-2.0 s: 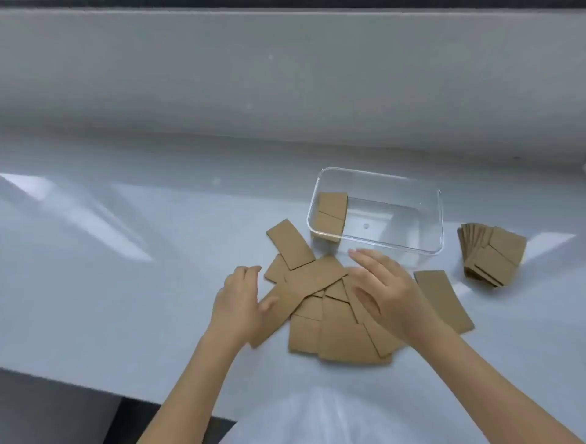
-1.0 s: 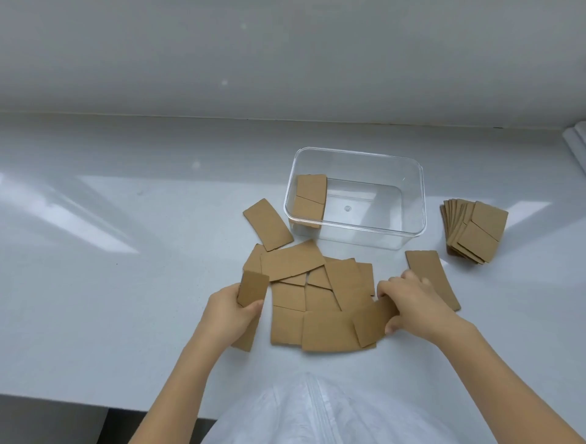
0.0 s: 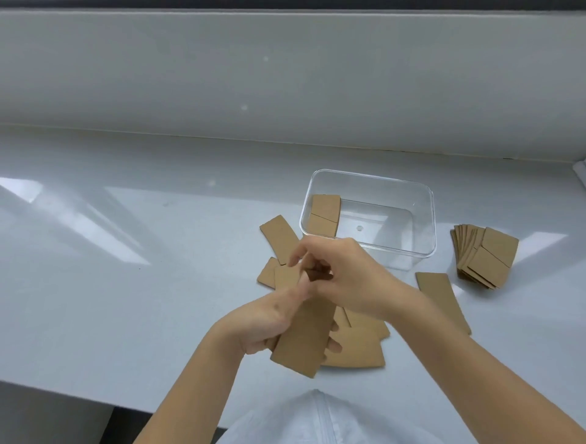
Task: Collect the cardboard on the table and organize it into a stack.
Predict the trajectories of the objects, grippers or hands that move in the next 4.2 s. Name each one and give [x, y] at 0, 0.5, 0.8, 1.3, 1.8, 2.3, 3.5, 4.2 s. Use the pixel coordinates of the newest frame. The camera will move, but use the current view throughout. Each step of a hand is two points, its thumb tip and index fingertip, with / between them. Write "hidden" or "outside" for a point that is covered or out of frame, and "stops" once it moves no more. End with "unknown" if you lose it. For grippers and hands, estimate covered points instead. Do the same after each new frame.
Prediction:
brown cardboard sleeve bundle: [286, 307] [221, 296] [210, 282] [217, 276] [226, 280] [258, 296] [308, 285] [295, 304]
brown cardboard sleeve: [280, 238] [280, 238] [273, 242] [262, 247] [318, 236] [383, 313] hidden hidden
brown cardboard sleeve: [443, 300] [443, 300] [443, 300] [443, 300] [443, 300] [443, 300] [348, 305] [325, 304]
left hand: [311, 270]/[337, 307] [236, 277]/[249, 276] [221, 265]/[232, 262] [228, 260]/[239, 256] [239, 262]/[252, 260] [274, 276]/[286, 277] [308, 255]/[342, 272] [297, 267]/[328, 272]
right hand: [304, 288]/[290, 268] [277, 220]/[276, 221] [270, 242]/[270, 230] [257, 251]/[262, 239] [301, 226]/[299, 224] [373, 299]/[381, 305] [339, 271]/[323, 273] [318, 269]/[322, 263]

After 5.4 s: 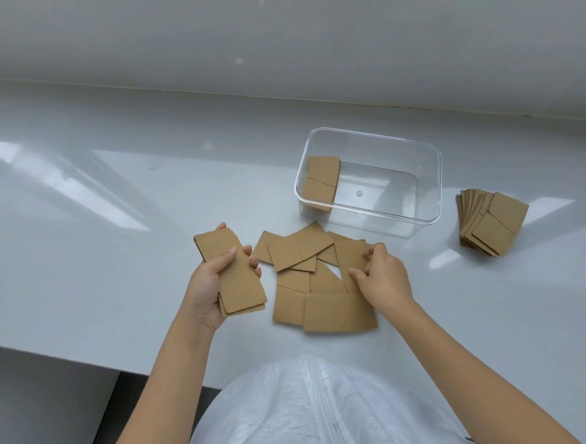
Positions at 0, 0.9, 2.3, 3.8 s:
brown cardboard sleeve bundle: [231, 272] [231, 279] [230, 276] [271, 269]
brown cardboard sleeve: [353, 264] [341, 327] [359, 265] hidden
brown cardboard sleeve: [339, 312] [319, 312] hidden hidden
left hand: [240, 249]/[234, 221] [243, 255]/[238, 226] [243, 253]/[235, 229] [282, 244]/[255, 208]
right hand: [348, 270]/[367, 255] [345, 325]/[347, 312] [357, 262]/[371, 249] [264, 256]/[282, 259]

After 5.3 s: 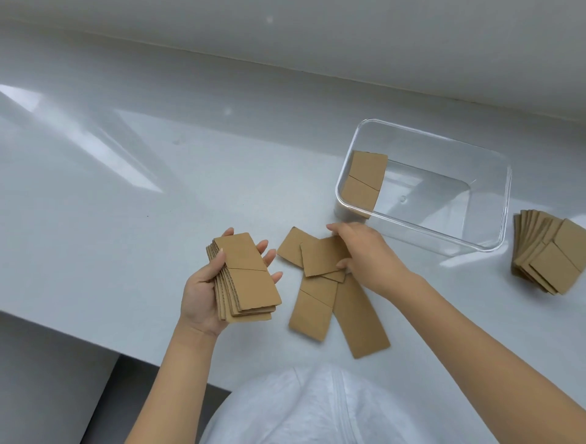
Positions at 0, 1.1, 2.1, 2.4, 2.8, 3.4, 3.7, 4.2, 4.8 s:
brown cardboard sleeve bundle: [244, 277] [225, 273] [244, 286] [235, 288] [253, 294] [283, 312] [270, 300] [281, 302] [303, 292]
brown cardboard sleeve: [325, 255] [304, 246] [313, 318] [316, 309] [334, 286] hidden hidden hidden hidden
brown cardboard sleeve: [293, 247] [307, 267] hidden hidden hidden hidden hidden hidden hidden
brown cardboard sleeve: [313, 308] [313, 308] [322, 326] [317, 316] hidden hidden hidden hidden hidden
brown cardboard sleeve: [361, 318] [361, 318] [361, 318] [361, 318] [361, 318] [361, 318] [361, 318] [350, 324] [330, 280]
left hand: [230, 249]/[239, 227] [224, 248]/[221, 226] [248, 260]/[250, 230] [237, 260]/[238, 228] [254, 245]/[278, 243] [301, 295]/[325, 251] [272, 282]/[273, 237] [289, 293]/[285, 243] [316, 287]/[313, 234]
right hand: [341, 261]/[331, 224] [303, 243]/[314, 227] [320, 294]/[311, 294] [335, 288]/[310, 278] [334, 288]/[331, 268] [307, 267]/[306, 236] [344, 293]/[368, 281] [344, 327]/[355, 291] [326, 264]/[336, 269]

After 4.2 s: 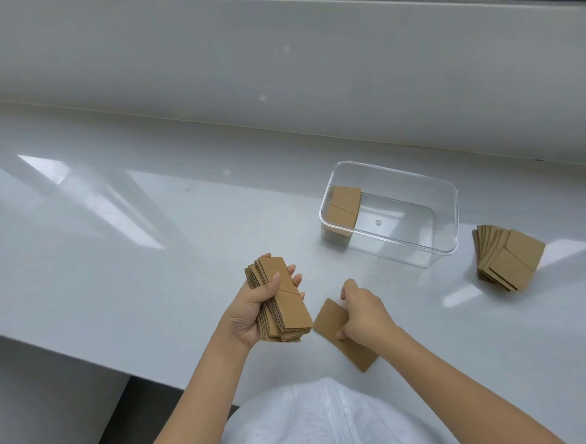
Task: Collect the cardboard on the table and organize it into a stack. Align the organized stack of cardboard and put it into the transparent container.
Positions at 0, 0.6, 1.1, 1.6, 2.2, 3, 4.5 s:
brown cardboard sleeve bundle: [278, 298] [296, 286] [307, 291] [344, 290] [506, 304] [525, 256] [455, 277]
brown cardboard sleeve: [344, 335] [316, 280] hidden hidden hidden hidden hidden
fanned stack of cardboard sleeves: [508, 258] [508, 258] [508, 258] [508, 258] [508, 258] [493, 238] hidden
left hand: [284, 283]/[280, 255] [303, 270]/[301, 243] [317, 283]/[320, 239] [363, 277]/[349, 227] [517, 306]/[496, 296] [534, 250]/[501, 249] [455, 316]/[447, 249]
right hand: [338, 334]/[345, 301] [313, 265]/[321, 267] [307, 270]/[297, 273] [347, 268]/[326, 269] [508, 282]/[484, 279] [525, 242]/[521, 257] [455, 300]/[460, 256]

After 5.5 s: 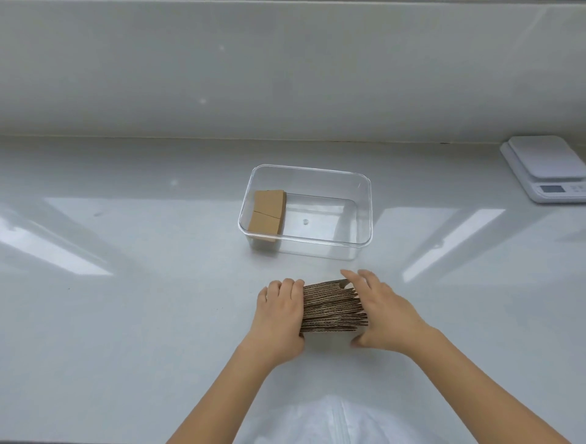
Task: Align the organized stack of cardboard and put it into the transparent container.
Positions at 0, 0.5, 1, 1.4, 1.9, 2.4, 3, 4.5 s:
brown cardboard sleeve bundle: [328, 307] [325, 305] [306, 306] [310, 306] [306, 303] [329, 306] [334, 309] [321, 308]
left hand: [298, 326]/[301, 276] [320, 323]/[308, 264] [307, 326]/[295, 286] [297, 320]/[290, 282] [304, 324]/[267, 269] [330, 327]/[319, 259] [366, 334]/[326, 259] [295, 277]/[313, 282]
right hand: [348, 341]/[341, 266] [322, 328]/[328, 270] [320, 338]/[322, 294] [314, 320]/[308, 269] [310, 320]/[319, 293] [318, 336]/[322, 292] [310, 331]/[316, 300] [339, 326]/[333, 299]

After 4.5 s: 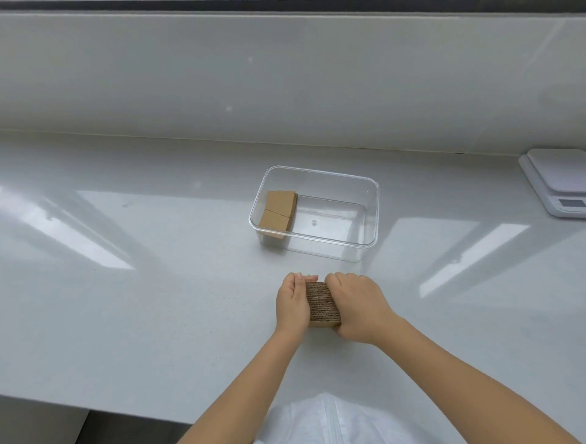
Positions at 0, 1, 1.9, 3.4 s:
brown cardboard sleeve bundle: [322, 304] [333, 247] [347, 213] [360, 225]
left hand: [298, 272]/[315, 278] [332, 241]/[335, 242] [354, 198]/[337, 206] [370, 216]/[355, 220]
right hand: [338, 323]/[334, 296] [319, 257]/[310, 249] [377, 230]/[368, 214] [377, 234]/[368, 215]

